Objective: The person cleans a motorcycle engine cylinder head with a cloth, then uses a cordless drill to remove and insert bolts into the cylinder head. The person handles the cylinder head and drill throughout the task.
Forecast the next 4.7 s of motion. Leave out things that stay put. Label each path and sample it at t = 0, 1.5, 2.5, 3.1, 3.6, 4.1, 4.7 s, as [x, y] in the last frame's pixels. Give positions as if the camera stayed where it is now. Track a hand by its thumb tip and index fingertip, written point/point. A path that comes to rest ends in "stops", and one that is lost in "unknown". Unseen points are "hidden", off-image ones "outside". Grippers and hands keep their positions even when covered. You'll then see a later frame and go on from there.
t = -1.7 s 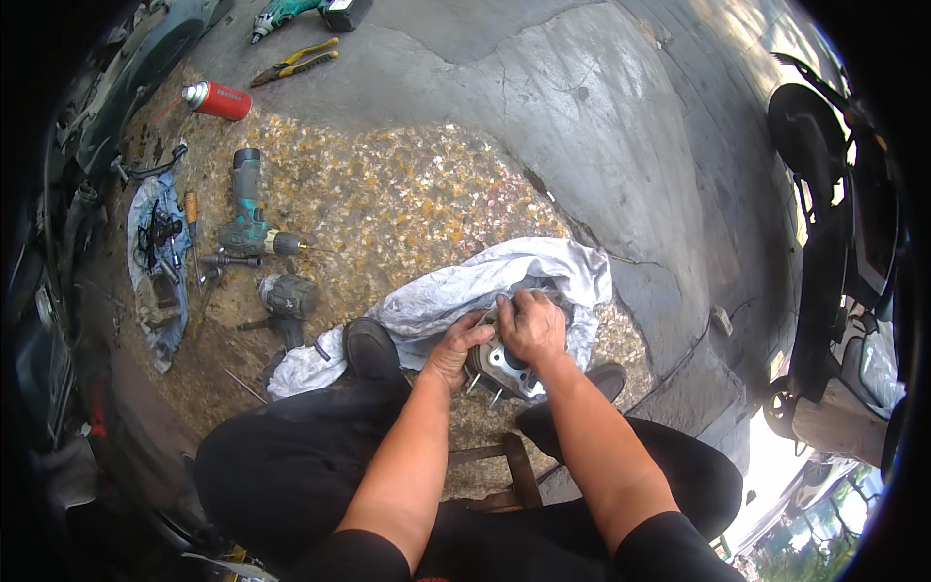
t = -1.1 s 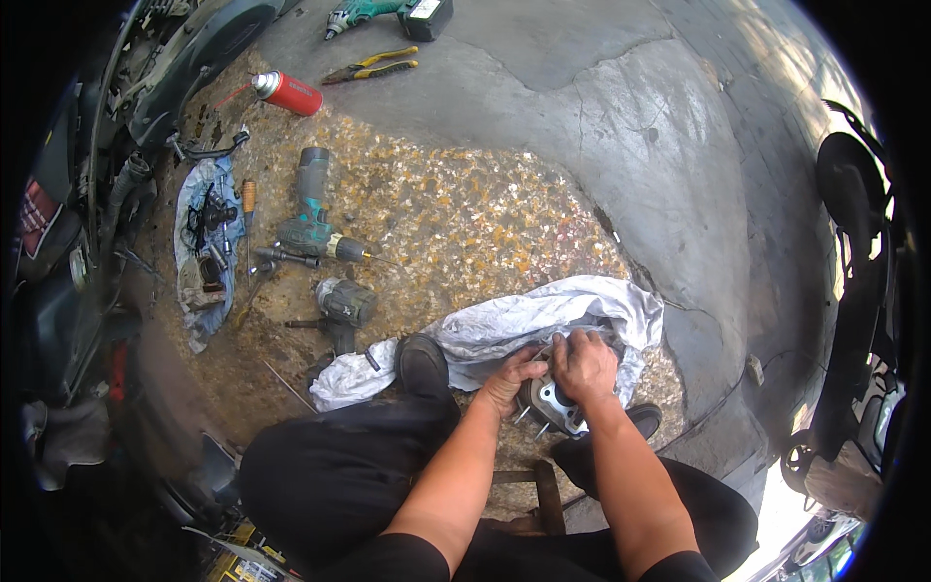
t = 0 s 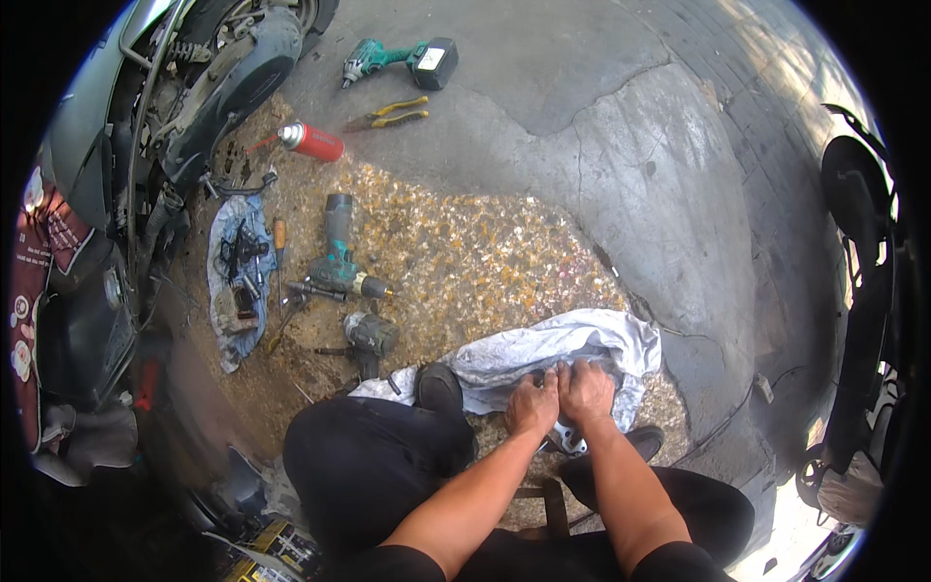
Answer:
finned metal cylinder head: [567, 425] [605, 459] [588, 446] [592, 445] [597, 450] [549, 390] [549, 385]
dark engine valve: hidden [616, 453] [615, 429] [619, 434] [614, 445] [636, 421] [644, 435]
left hand: [551, 369]/[536, 383] [600, 453]/[608, 385] [599, 464]/[582, 366] [611, 470]/[588, 360] [610, 472]/[593, 364] [558, 412]/[507, 309] [548, 408]/[498, 304]
right hand: [558, 365]/[574, 372] [641, 397]/[635, 396] [614, 457]/[632, 441] [619, 452]/[639, 442] [618, 459]/[639, 458] [645, 464]/[667, 445] [651, 454]/[658, 419]

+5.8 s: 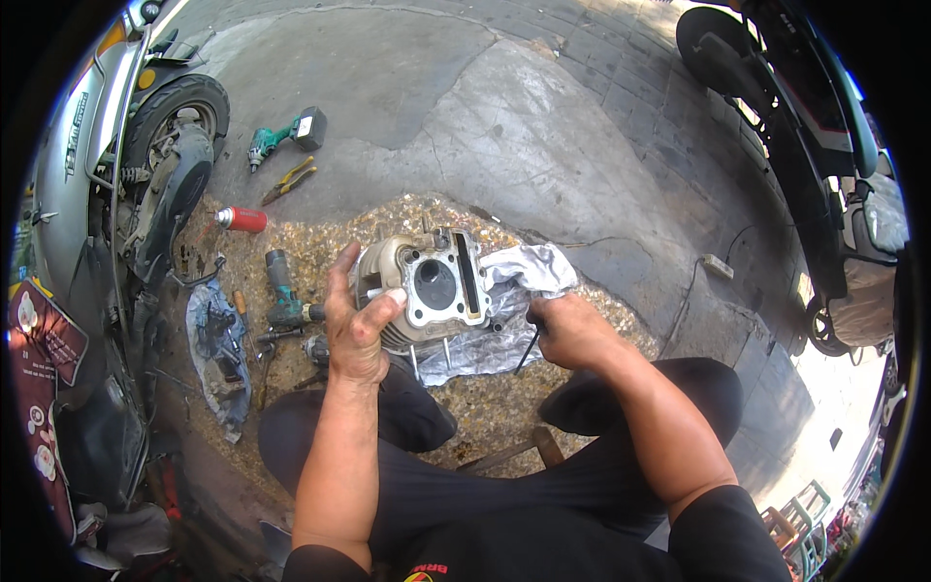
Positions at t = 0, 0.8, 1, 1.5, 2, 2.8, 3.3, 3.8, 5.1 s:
finned metal cylinder head: [420, 290] [505, 375] [502, 380] [537, 354] [506, 349] [503, 353] stops
left hand: [394, 300]/[364, 247] [487, 377]/[494, 290] [496, 372]/[506, 296] [487, 309]/[482, 317] [473, 319]/[488, 321] [476, 327]/[485, 330] [475, 330]/[485, 331] [474, 327]/[487, 327] [480, 317]/[479, 344]
right hand: [551, 331]/[535, 319] [524, 374]/[487, 306] [526, 378]/[487, 310] [545, 356]/[562, 321] [509, 352]/[535, 348] [504, 353]/[533, 351] [505, 326]/[526, 314] [479, 325]/[496, 316] [487, 317]/[502, 307]

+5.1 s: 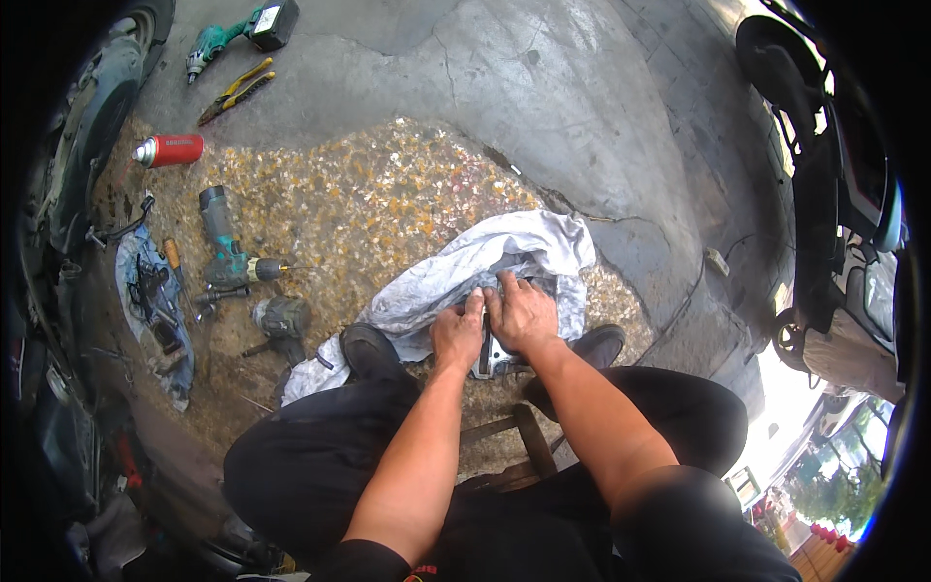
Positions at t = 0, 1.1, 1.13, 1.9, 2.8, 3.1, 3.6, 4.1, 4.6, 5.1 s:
finned metal cylinder head: [495, 338] [565, 327] [569, 327] [579, 340] [590, 313] [593, 293] [529, 392] [551, 381] [583, 385] [531, 358]
dark engine valve: hidden hidden hidden hidden hidden hidden [615, 389] [615, 389] [615, 389] [616, 335]
small metal socket: hidden hidden hidden [481, 314] [512, 267] hidden hidden hidden hidden hidden
left hand: [479, 291]/[470, 315] [555, 282]/[536, 317] [556, 279]/[544, 317] [485, 321]/[474, 312] [532, 270]/[513, 261] [634, 273]/[596, 254] [446, 408]/[521, 312] [477, 384]/[535, 305] [550, 443]/[565, 287] [577, 445]/[511, 267]
right hand: [489, 292]/[504, 278] [580, 269]/[569, 279] [586, 269]/[573, 280] [590, 301]/[570, 301] [603, 280]/[579, 266] [634, 222]/[591, 220] [622, 265]/[553, 296] [636, 301]/[580, 289] [656, 317]/[632, 255] [609, 345]/[621, 323]

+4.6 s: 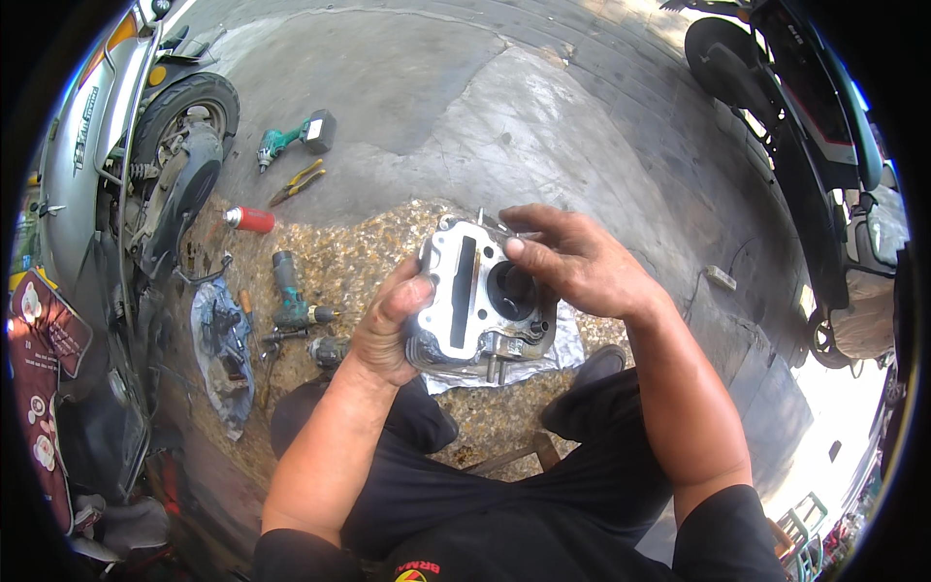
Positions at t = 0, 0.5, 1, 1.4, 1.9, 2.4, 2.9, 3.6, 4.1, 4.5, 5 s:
finned metal cylinder head: [482, 298] [451, 294] [470, 308] [458, 311] [456, 323] [455, 325] [451, 323] [418, 295] [426, 297] [433, 301] [445, 294]
dark engine valve: [512, 287] [508, 273] [532, 299] [516, 301] [514, 310] [514, 317] [522, 321] [539, 293] [559, 305] [572, 281] hidden
left hand: [425, 286]/[466, 249] [455, 305]/[444, 250] [467, 304]/[461, 248] [453, 320]/[454, 259] [455, 329]/[458, 271] [457, 333]/[456, 276] [455, 329]/[448, 273] [445, 298]/[404, 265] [454, 307]/[409, 278] [447, 304]/[414, 271] [417, 321]/[409, 251]
right hand: [511, 246]/[513, 228] [522, 294]/[518, 272] [525, 296]/[539, 280] [528, 310]/[534, 296] [519, 314]/[535, 309] [519, 324]/[532, 319] [537, 331]/[546, 322] [566, 323]/[566, 292] [561, 320]/[554, 281] [574, 293]/[567, 270] [577, 300]/[581, 294]

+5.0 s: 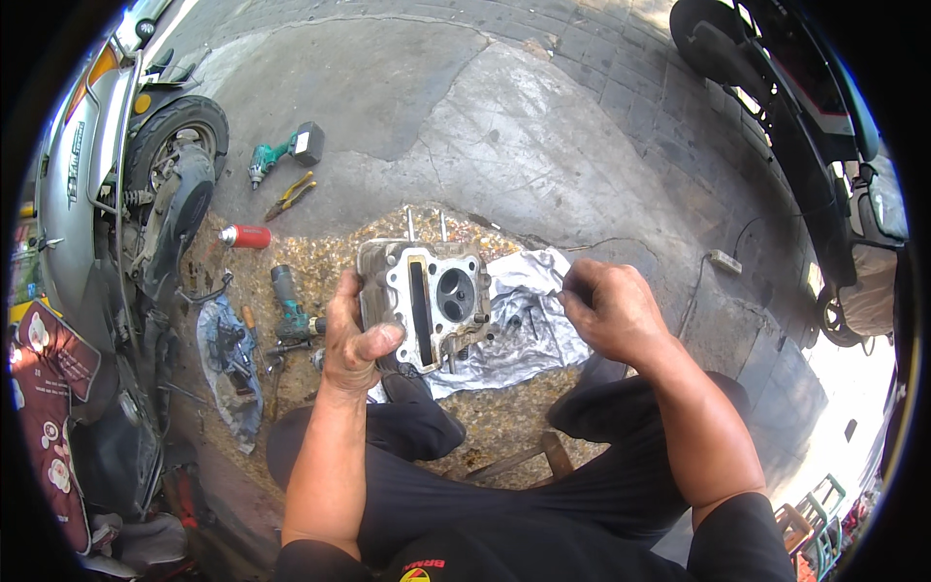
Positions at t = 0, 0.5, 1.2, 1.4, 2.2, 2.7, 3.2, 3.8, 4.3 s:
finned metal cylinder head: [425, 303] [416, 303] [461, 314] [494, 295] [499, 306] [490, 303] stops
small white rag: hidden hidden hidden [372, 403] [372, 403] [372, 403] [372, 403] [382, 405] [390, 353]
left hand: [397, 332]/[393, 260] [426, 318]/[396, 261] [491, 317]/[447, 282] [522, 302]/[475, 271] [508, 285]/[474, 268] [324, 211]/[298, 202] [264, 361]/[267, 360] [365, 429]/[361, 428] [356, 351]/[353, 348]
right hand: [569, 297]/[573, 291] [579, 333]/[575, 329] [566, 280]/[561, 254] [585, 283]/[581, 255] [584, 294]/[582, 262] [592, 278]/[586, 248] [524, 313]/[517, 294] [378, 338]/[381, 329] [375, 336]/[380, 337]

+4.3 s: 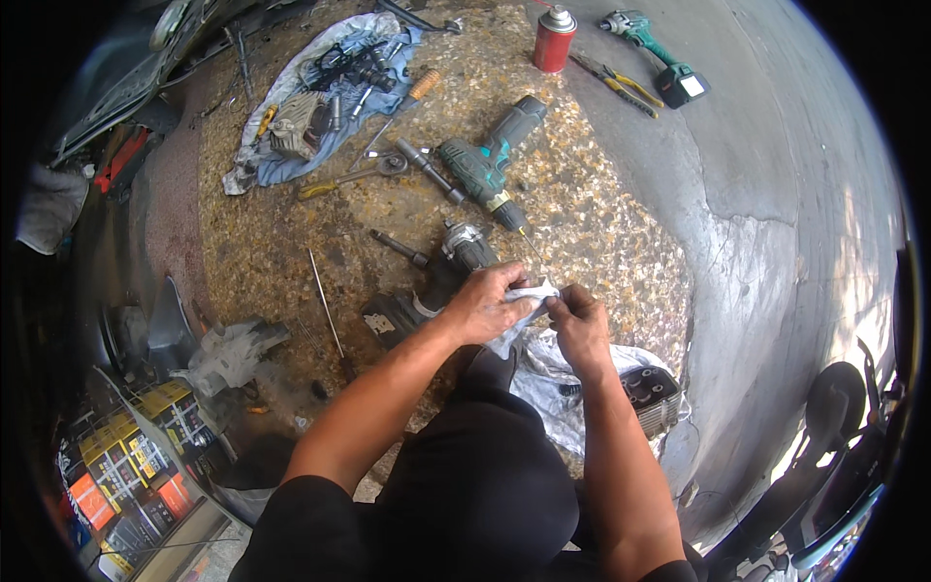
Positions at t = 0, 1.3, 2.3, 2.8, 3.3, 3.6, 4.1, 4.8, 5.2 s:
small white rag: [519, 313] [531, 297] [562, 320] [564, 314] [513, 306] [524, 272] [523, 314] [507, 293] [540, 305]
grey impact wrench: [463, 255] [463, 255] [465, 258] [428, 316] [404, 342] stops
left hand: [530, 299]/[525, 287] [550, 231]/[574, 234] [465, 290]/[429, 250] [422, 356]/[399, 324] [521, 270]/[543, 281] [533, 278]/[543, 282] [543, 365]/[558, 353] [506, 243]/[513, 261] [525, 266]/[545, 278]
right hand: [548, 300]/[548, 306] [547, 272]/[569, 242] [594, 307]/[581, 299] [581, 307]/[574, 297] [535, 303]/[515, 306] [562, 273]/[534, 287] [561, 296]/[520, 287] [500, 311]/[502, 294] [537, 263]/[525, 275]

